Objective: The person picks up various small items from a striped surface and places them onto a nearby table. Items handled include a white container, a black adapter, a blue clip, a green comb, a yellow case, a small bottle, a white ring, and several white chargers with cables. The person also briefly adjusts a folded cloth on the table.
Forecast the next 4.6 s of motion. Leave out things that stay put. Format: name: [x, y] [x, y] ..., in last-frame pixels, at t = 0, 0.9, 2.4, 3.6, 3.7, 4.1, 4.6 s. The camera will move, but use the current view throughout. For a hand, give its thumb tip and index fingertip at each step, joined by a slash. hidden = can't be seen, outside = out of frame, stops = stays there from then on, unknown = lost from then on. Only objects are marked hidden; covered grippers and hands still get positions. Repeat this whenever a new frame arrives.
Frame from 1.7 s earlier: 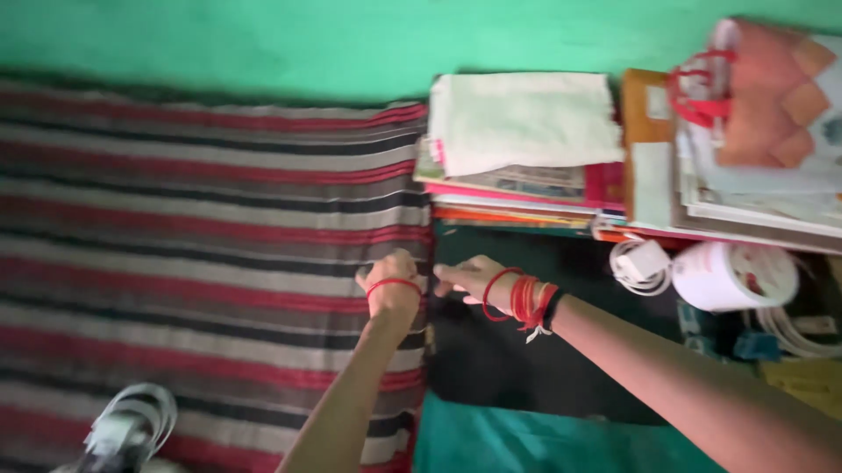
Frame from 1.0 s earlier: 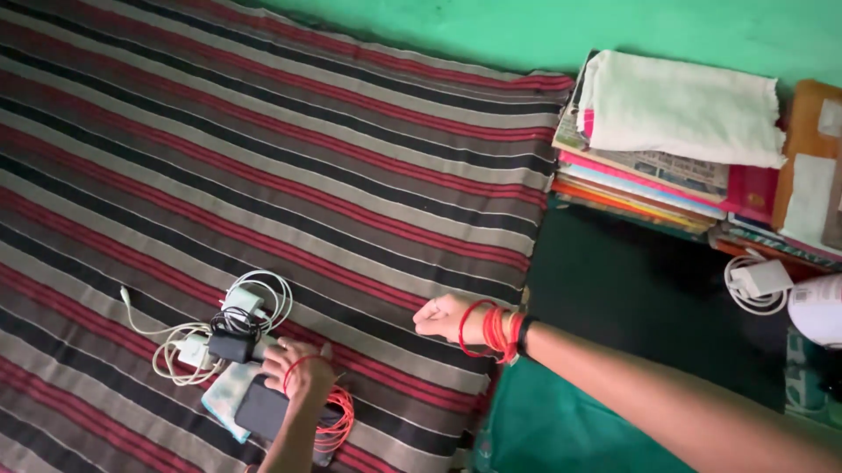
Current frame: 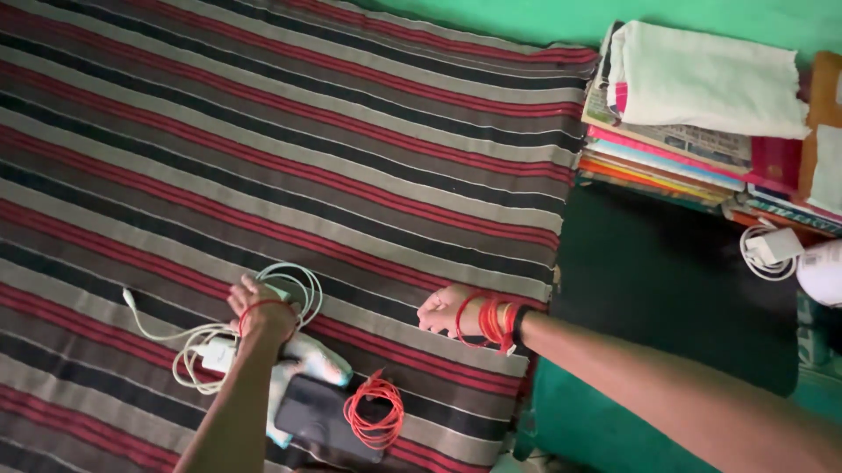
white charger with coiled white cable: [288, 293] [298, 291] [600, 276] [734, 265] [735, 266] [733, 264] [747, 255]
left hand: [302, 306]/[241, 277] [318, 307]/[279, 270] [553, 286]/[544, 280] [690, 255]/[681, 273] [692, 256]/[684, 273] [661, 257]/[668, 275] [687, 245]/[675, 235]
right hand: [422, 321]/[420, 323] [414, 312]/[415, 309] [585, 261]/[584, 233] [709, 274]/[706, 257] [711, 275]/[710, 260] [734, 255]/[736, 260] [705, 284]/[720, 258]

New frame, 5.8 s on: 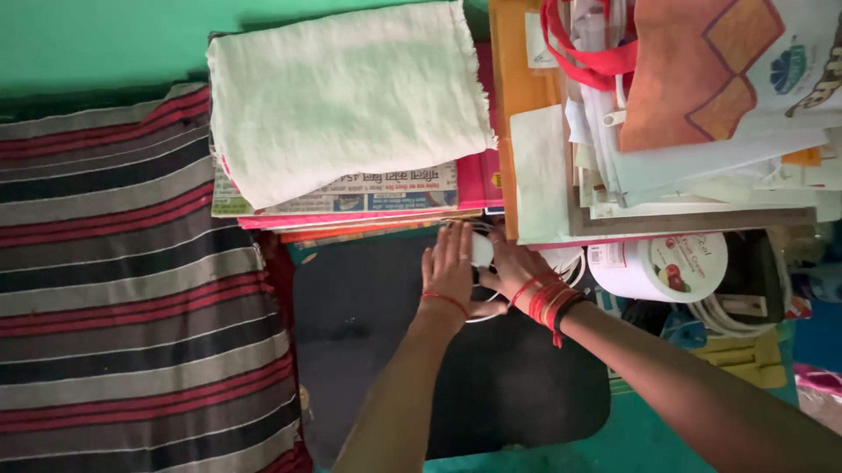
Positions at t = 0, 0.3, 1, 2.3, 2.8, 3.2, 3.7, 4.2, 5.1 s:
white charger with coiled white cable: [482, 258] [481, 255] [487, 256] [475, 264] [473, 268] [479, 260] [476, 259] [468, 284] [438, 282]
left hand: [500, 310]/[462, 223] [499, 312]/[464, 222] [496, 312]/[465, 227] [469, 314]/[463, 246] [462, 318]/[483, 240] [471, 317]/[469, 226] [477, 305]/[457, 217] [479, 307]/[440, 229] [298, 407]/[235, 358]
right hand: [481, 271]/[493, 230] [477, 267]/[485, 223] [514, 254]/[502, 220] [490, 283]/[477, 239] [481, 272]/[482, 230] [501, 256]/[486, 235] [491, 242]/[470, 223] [465, 265]/[450, 234] [288, 405]/[276, 393]

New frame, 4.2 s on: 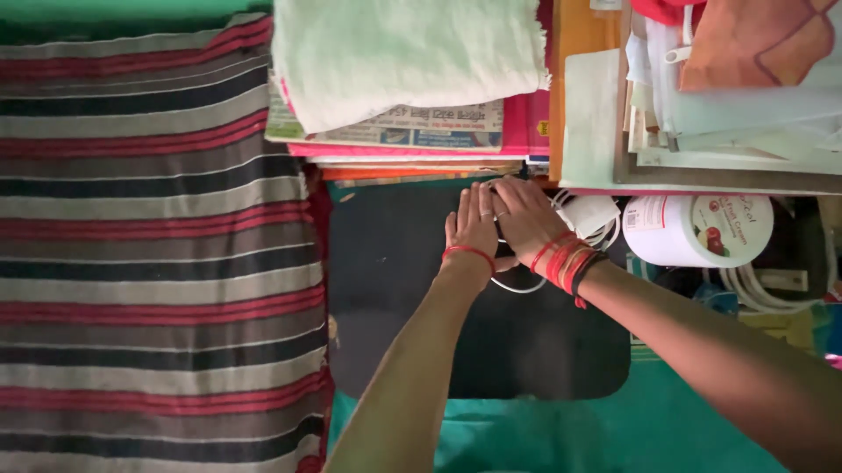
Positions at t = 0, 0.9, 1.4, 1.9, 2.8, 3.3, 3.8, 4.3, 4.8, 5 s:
white charger with coiled white cable: [505, 236] [477, 228] [477, 228] [477, 228] [458, 195] [457, 191] [322, 289] [198, 346] outside outside
left hand: [511, 267]/[482, 185] [331, 335]/[280, 278] [239, 390]/[173, 351] [215, 411]/[144, 377] [324, 327]/[278, 280] [327, 314]/[281, 270] [333, 303]/[271, 238] [268, 283]/[250, 240] outside/[77, 380] unknown
right hand: [503, 221]/[492, 189] [327, 322]/[317, 310] [255, 379]/[235, 370] [292, 332]/[283, 322] [449, 215]/[447, 174] [447, 218]/[450, 182] [343, 272]/[329, 233] [245, 310]/[236, 268] outside outside

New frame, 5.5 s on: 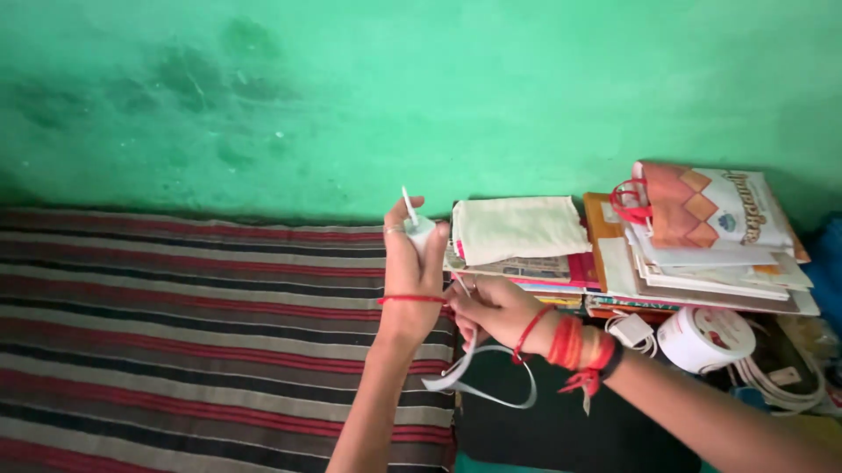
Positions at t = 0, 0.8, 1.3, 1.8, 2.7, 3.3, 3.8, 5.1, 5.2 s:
white charger with coiled white cable: [422, 240] [474, 333] [434, 239] [489, 270] [450, 218] [521, 325] [463, 251] [507, 316] [504, 312]
left hand: [440, 230]/[418, 203] [494, 321]/[496, 314] [424, 223]/[408, 195] [487, 259]/[488, 244] [436, 208]/[424, 189] [495, 272]/[541, 315] [444, 231]/[455, 220] [482, 294]/[515, 311] [486, 302]/[517, 308]
right hand: [455, 296]/[452, 305] [502, 293]/[503, 284] [458, 291]/[454, 300] [504, 279]/[510, 274] [473, 315]/[469, 329] [521, 279]/[511, 264] [499, 345]/[494, 356] [521, 299]/[525, 313] [539, 279]/[526, 308]

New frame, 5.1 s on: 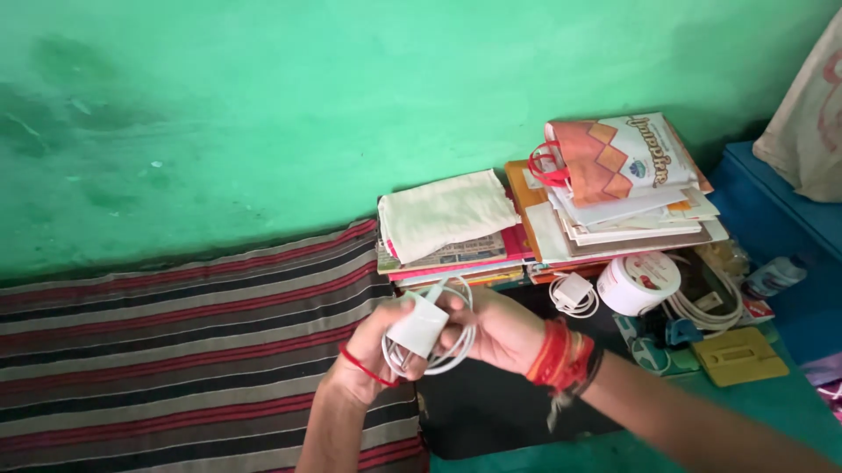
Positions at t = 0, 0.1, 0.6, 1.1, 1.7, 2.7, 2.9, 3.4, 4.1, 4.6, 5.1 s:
white charger with coiled white cable: [425, 330] [421, 327] [409, 344] [428, 329] [449, 329] [468, 338] [444, 326] [442, 334] [462, 350] [463, 353] [473, 352]
left hand: [406, 304]/[447, 311] [411, 313]/[447, 308] [410, 333]/[439, 347] [431, 309]/[447, 301] [454, 316]/[455, 297] [444, 323]/[456, 304] [413, 306]/[399, 282] [444, 308]/[443, 306] [448, 305]/[457, 317] [457, 312]/[463, 323] [466, 320]/[466, 324]
right hand: [451, 296]/[458, 310] [464, 273]/[457, 305] [451, 308]/[414, 301] [448, 285]/[430, 286] [453, 280]/[446, 286] [464, 275]/[456, 284] [452, 300]/[444, 301] [458, 309]/[450, 317] [476, 322]/[463, 301] [466, 326]/[476, 318] [501, 310]/[503, 302]

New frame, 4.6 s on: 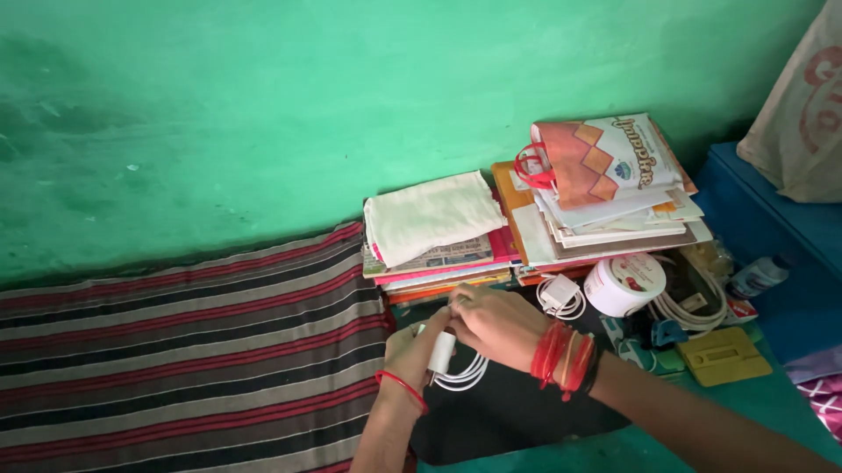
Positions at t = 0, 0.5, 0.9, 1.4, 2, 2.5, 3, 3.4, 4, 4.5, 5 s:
white charger with coiled white cable: [450, 355] [460, 353] [471, 319] [502, 297] [495, 306] [498, 302] [497, 295] [494, 287] stops
left hand: [444, 312]/[451, 323] [454, 320]/[454, 324] [465, 285]/[458, 286] [499, 281]/[488, 304] [491, 308]/[482, 313] [486, 319]/[472, 303] [485, 317]/[468, 302] [467, 323]/[456, 313] [400, 366]/[395, 355] [301, 435]/[299, 425] outside
right hand: [453, 328]/[463, 319] [488, 310]/[491, 302] [477, 290]/[472, 280] [503, 282]/[496, 269] [510, 291]/[508, 290] [517, 295]/[517, 291] [521, 294]/[524, 279] [510, 307]/[510, 288] [438, 353]/[431, 333] [314, 430]/[307, 416] outside

